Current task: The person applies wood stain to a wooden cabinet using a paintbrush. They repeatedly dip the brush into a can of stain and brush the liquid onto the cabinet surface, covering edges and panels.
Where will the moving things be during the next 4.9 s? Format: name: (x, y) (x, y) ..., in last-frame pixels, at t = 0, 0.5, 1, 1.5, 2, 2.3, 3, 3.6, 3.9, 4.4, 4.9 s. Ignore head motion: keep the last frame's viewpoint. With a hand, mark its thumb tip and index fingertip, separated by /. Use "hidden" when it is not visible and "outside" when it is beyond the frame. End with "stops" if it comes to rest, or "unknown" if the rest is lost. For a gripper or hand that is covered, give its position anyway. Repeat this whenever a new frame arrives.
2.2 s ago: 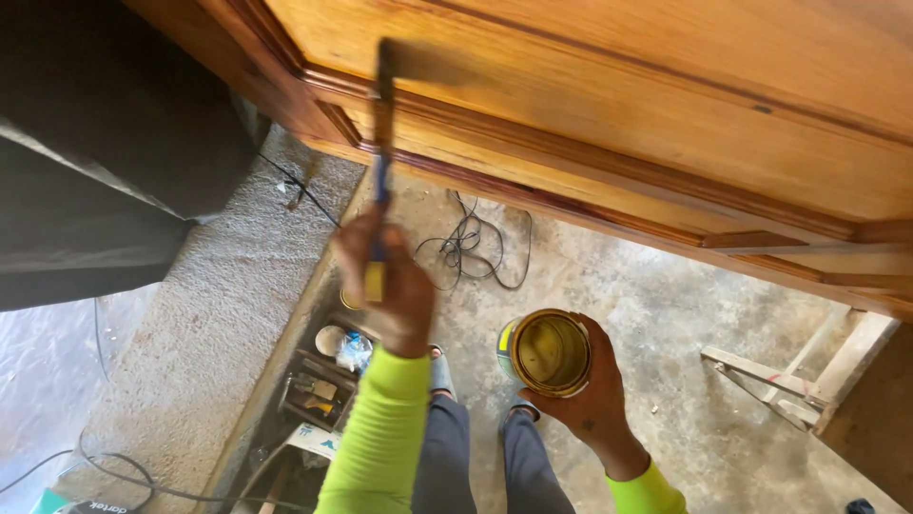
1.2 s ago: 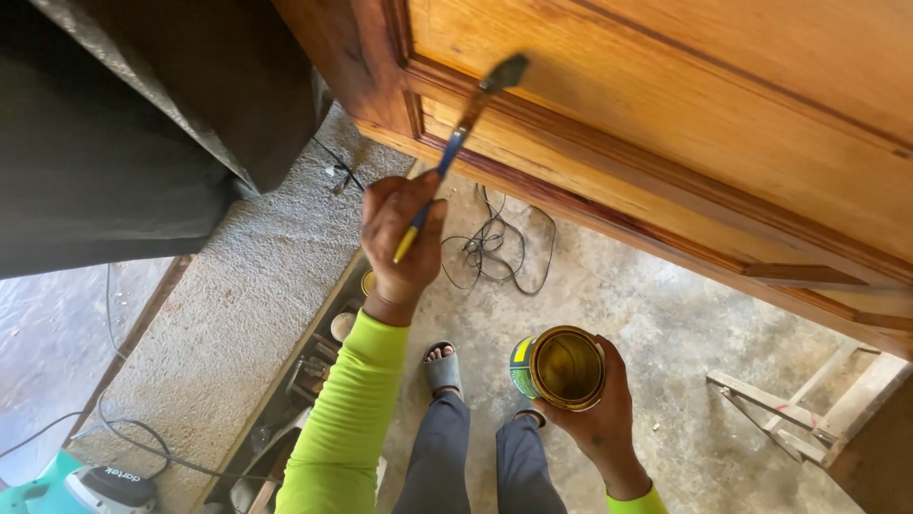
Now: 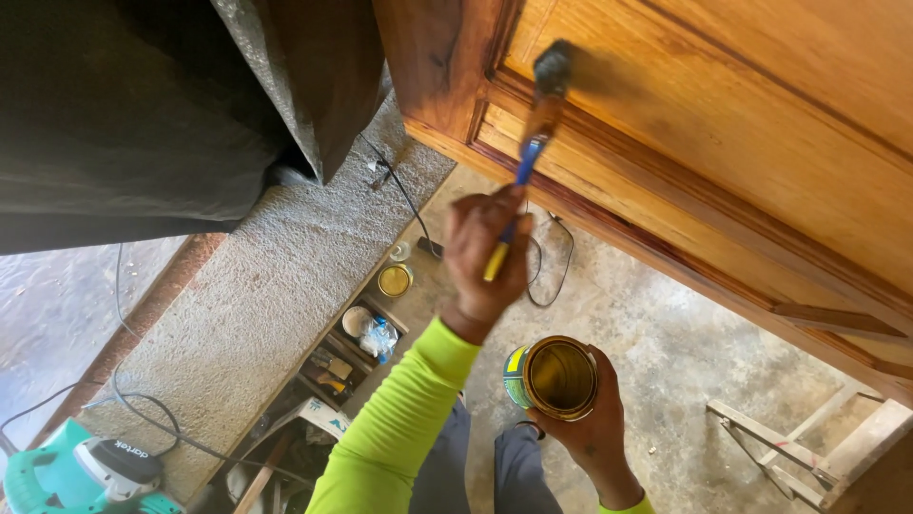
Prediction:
paintbrush with blue and yellow handle: (532, 153) (581, 163) (682, 189) (545, 101) (592, 150) (597, 142) (513, 108) (568, 155) (485, 94) (492, 94) (485, 127)
open can of wood stain: (555, 377) (552, 377) (564, 386) (556, 378) (553, 381) (550, 380) (539, 375) (530, 372) stops
left hand: (532, 212)/(523, 209) (550, 218)/(545, 216) (669, 253)/(663, 245) (530, 176)/(520, 162) (584, 222)/(576, 201) (583, 208)/(577, 186) (507, 180)/(498, 172) (562, 219)/(551, 193) (457, 170)/(451, 142) (429, 134)/(442, 118) (440, 161)/(443, 147)
right hand: (528, 407)/(585, 346) (526, 409)/(587, 347) (527, 408)/(588, 348) (530, 411)/(589, 349) (526, 411)/(589, 353) (524, 410)/(584, 349) (514, 408)/(573, 345) (505, 405)/(562, 339) stops

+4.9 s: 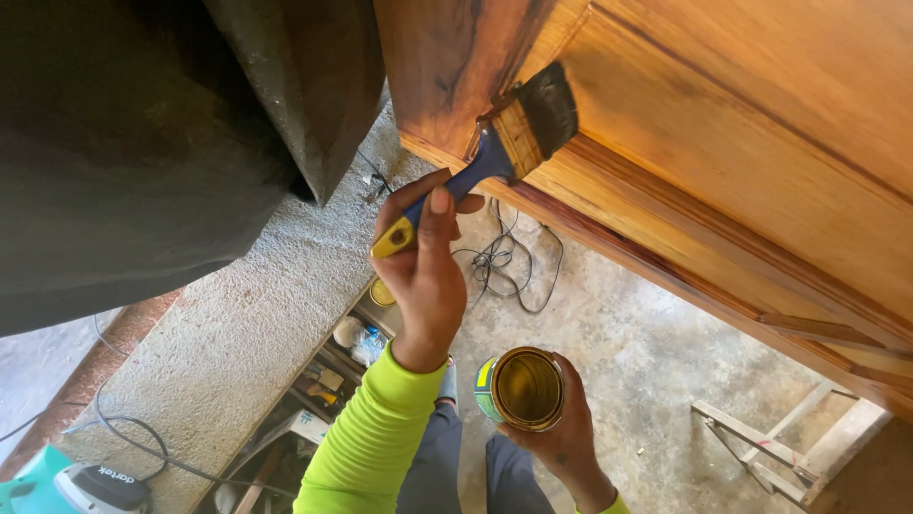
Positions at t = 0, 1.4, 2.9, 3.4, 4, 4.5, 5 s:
paintbrush with blue and yellow handle: (488, 157) (499, 156) (485, 172) (475, 199) (590, 225) (487, 149) (550, 199)
open can of wood stain: (524, 388) (523, 389) (517, 392) (518, 393) (523, 406) (524, 413) (526, 415)
left hand: (441, 192)/(444, 175) (446, 210)/(450, 188) (429, 204)/(444, 191) (448, 246)/(450, 229) (568, 271)/(565, 249) (486, 205)/(480, 188) (534, 240)/(525, 222)
right hand: (500, 424)/(553, 355) (499, 424)/(554, 357) (495, 427)/(547, 358) (497, 428)/(546, 358) (501, 439)/(549, 369) (505, 449)/(547, 374) (508, 451)/(552, 377)

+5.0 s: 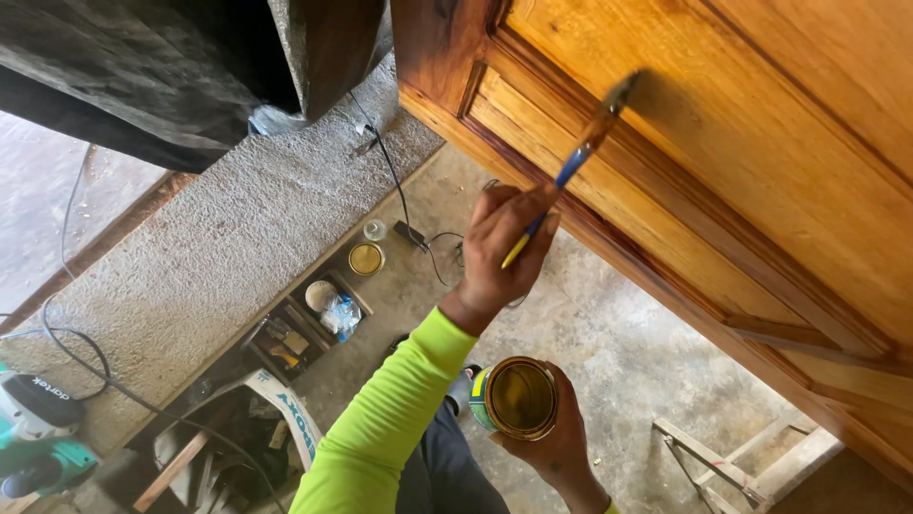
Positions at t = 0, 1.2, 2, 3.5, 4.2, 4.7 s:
paintbrush with blue and yellow handle: (575, 161) (540, 77) (512, 130) (598, 81) (543, 45) (551, 57)
open can of wood stain: (516, 398) (497, 390) (497, 390) (491, 389) stops
left hand: (552, 204)/(546, 183) (511, 154)/(503, 122) (487, 178)/(487, 154) (542, 171)/(583, 123) (519, 141)/(528, 96) (531, 159)/(535, 115)
right hand: (495, 432)/(547, 363) (468, 422)/(534, 361) (468, 422)/(533, 359) (464, 422)/(526, 355) stops

